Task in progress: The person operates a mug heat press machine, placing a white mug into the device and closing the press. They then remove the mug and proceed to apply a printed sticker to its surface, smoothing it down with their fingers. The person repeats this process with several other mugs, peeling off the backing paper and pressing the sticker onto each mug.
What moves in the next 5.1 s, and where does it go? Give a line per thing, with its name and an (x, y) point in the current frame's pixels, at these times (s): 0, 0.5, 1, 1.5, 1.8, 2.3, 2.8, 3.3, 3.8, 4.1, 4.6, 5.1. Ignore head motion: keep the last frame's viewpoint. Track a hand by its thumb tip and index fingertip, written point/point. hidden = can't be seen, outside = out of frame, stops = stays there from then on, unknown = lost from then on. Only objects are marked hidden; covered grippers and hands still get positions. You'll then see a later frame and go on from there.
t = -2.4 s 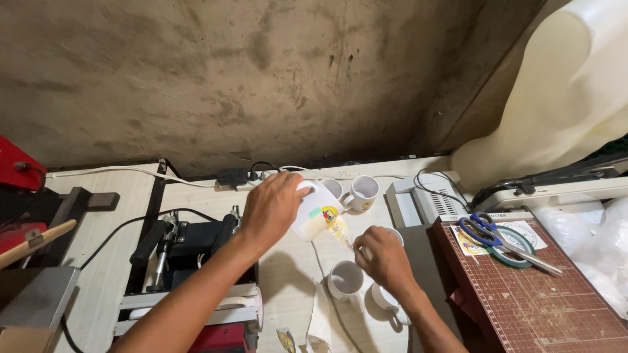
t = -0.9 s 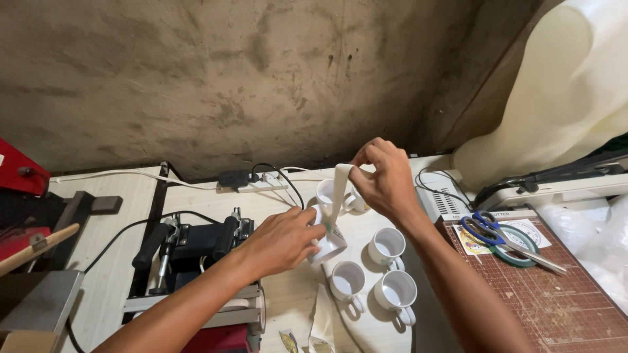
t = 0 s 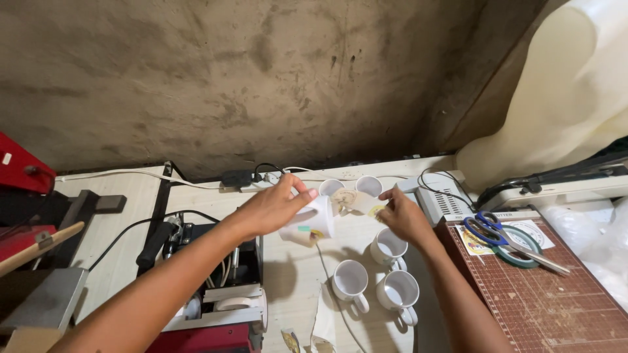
white mug with printed logos: (308, 221) (315, 203) (321, 202) (323, 184) (327, 198) (321, 220) (311, 222) (322, 234) (331, 226) (350, 221) (340, 225) (343, 231)
printed transfer paper strip: (353, 202) (363, 193) (355, 191) (326, 233) (323, 243) (371, 216) hidden hidden hidden hidden hidden hidden
left hand: (315, 194)/(300, 192) (318, 156)/(304, 165) (311, 153)/(302, 164) (307, 137)/(302, 151) (315, 173)/(305, 170) (309, 202)/(300, 187) (300, 210)/(291, 193) (317, 234)/(309, 222) (325, 249)/(312, 229) (305, 317)/(298, 296) outside/(296, 339) (303, 351)/(301, 343)
right hand: (378, 212)/(383, 198) (354, 209)/(368, 187) (375, 188)/(378, 191) (360, 233)/(356, 224) (322, 257)/(327, 258) (367, 219)/(361, 227) unknown

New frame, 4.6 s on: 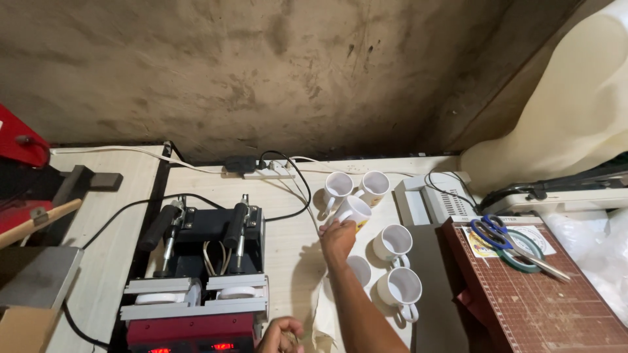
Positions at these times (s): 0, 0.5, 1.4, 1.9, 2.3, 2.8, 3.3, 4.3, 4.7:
white mug with printed logos: (394, 244) (394, 244) (394, 244) (394, 244) (407, 238) (405, 227) (400, 203) (367, 219) (367, 224)
printed transfer paper strip: hidden hidden hidden hidden hidden (392, 234) (383, 234) (353, 235) (352, 240)
left hand: (300, 344)/(295, 325) (300, 336)/(298, 329) (344, 204)/(342, 200) (349, 214)/(347, 212) (345, 228)/(343, 228) (363, 239)/(361, 240) (386, 223)/(380, 226) (335, 222)/(329, 213) (339, 227)/(333, 220)
right hand: (335, 217)/(336, 222) (330, 226)/(331, 228) (307, 246)/(302, 242) (420, 254)/(423, 256) (413, 258)/(417, 262) (409, 230)/(412, 240) (391, 227)/(408, 224) (354, 293)/(372, 294) (350, 289)/(367, 290)

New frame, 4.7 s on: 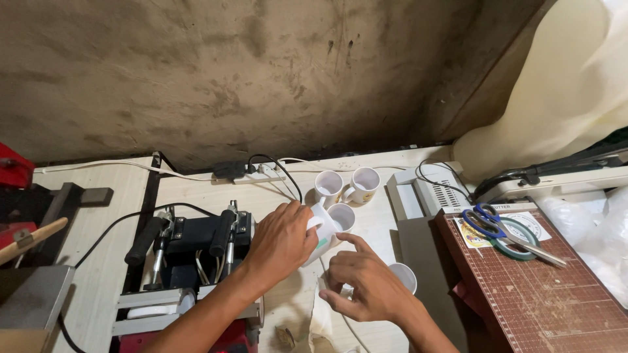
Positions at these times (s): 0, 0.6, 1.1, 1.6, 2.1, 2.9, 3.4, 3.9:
white mug with printed logos: (319, 233) (322, 232) (320, 231) (321, 232) (321, 211) (325, 237) (326, 242) (322, 181)
printed transfer paper strip: (327, 242) (329, 243) (328, 243) (337, 237) (342, 247) (350, 198) (362, 173) (322, 231)
left hand: (313, 230)/(306, 223) (315, 229)/(308, 225) (313, 226)/(306, 221) (310, 216)/(302, 212) (310, 197)/(308, 188) (320, 241)/(318, 225) (315, 257)/(313, 243) (301, 183)/(290, 175)
right hand: (324, 296)/(342, 295) (322, 293)/(339, 294) (344, 254)/(344, 240) (343, 250)/(344, 244) (368, 229)/(369, 217) (376, 174)/(377, 168) (384, 147)/(387, 152) (360, 252)/(366, 199)

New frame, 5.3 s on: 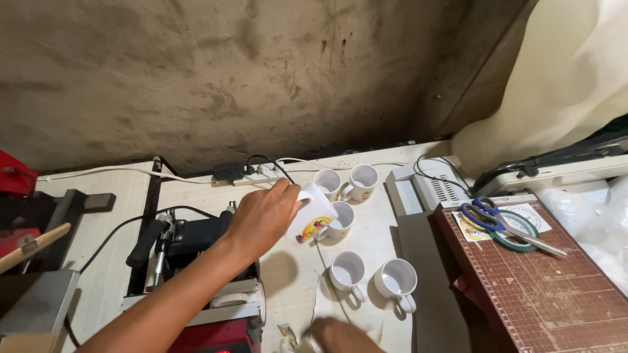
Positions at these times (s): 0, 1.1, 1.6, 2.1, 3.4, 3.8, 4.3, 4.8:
white mug with printed logos: (312, 214) (372, 209) (370, 214) (367, 214) (363, 219) stops
white mug with printed logos: (346, 273) (346, 273) (346, 273) (344, 277) (325, 232) (320, 237) (317, 235) (315, 231)
printed transfer paper strip: (306, 343) (334, 347) stops
left hand: (300, 203)/(288, 201) (341, 239)/(331, 225) (313, 296)/(307, 292) (363, 313)/(359, 307) (318, 230)/(306, 228) (321, 226)/(305, 226) (320, 225)/(305, 224) (317, 221)/(302, 221)
right hand: outside/(323, 335) (380, 211)/(388, 212) (383, 225)/(392, 224) (386, 228)/(390, 230) (337, 297)/(344, 296) (330, 292)/(337, 289) (324, 286)/(334, 282) (323, 279)/(332, 276)

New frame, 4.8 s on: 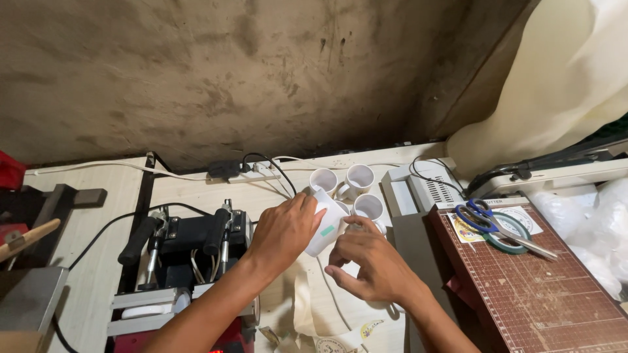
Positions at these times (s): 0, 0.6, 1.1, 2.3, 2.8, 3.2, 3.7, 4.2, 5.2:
white mug with printed logos: (324, 223) (328, 224) (330, 229) (330, 253) (335, 246) (336, 249) (342, 244) (345, 259) (333, 225)
printed transfer paper strip: (336, 232) (339, 234) (343, 235) (357, 269) (351, 204) (369, 144) (369, 226) (368, 237) (405, 243)
left hand: (323, 214)/(308, 213) (328, 217)/(312, 218) (328, 220)/(316, 216) (325, 243)/(317, 234) (333, 270)/(329, 261) (330, 273)/(323, 265) (319, 234)/(309, 235) (323, 271)/(317, 264) (321, 235)/(318, 229)
right hand: (329, 271)/(338, 269) (330, 274)/(340, 270) (356, 242)/(355, 223) (358, 270)/(359, 272) (372, 174)/(377, 177) (395, 160)/(402, 160) (387, 226)/(377, 218) (366, 247)/(352, 227) (433, 247)/(441, 240)

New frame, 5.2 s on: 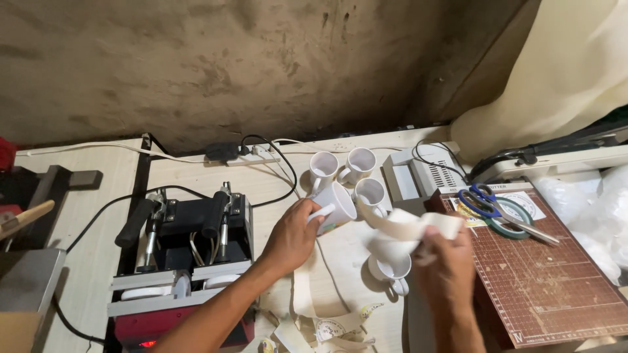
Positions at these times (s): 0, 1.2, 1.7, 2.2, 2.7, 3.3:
white mug with printed logos: (332, 208) (331, 192) (340, 196) (333, 198) (333, 203) (342, 239)
printed transfer paper strip: (404, 226) (323, 295) (323, 295) (323, 295) hidden hidden
left hand: (320, 218)/(317, 213) (328, 216)/(324, 218) (327, 215)/(325, 216) (325, 218)/(324, 218) (343, 239)/(335, 240) (339, 278)/(340, 265)
right hand: (433, 229)/(440, 223) (344, 215)/(355, 207) (342, 219)/(351, 218) (355, 246)/(357, 240) (342, 231)/(344, 235) (343, 253)/(349, 262)

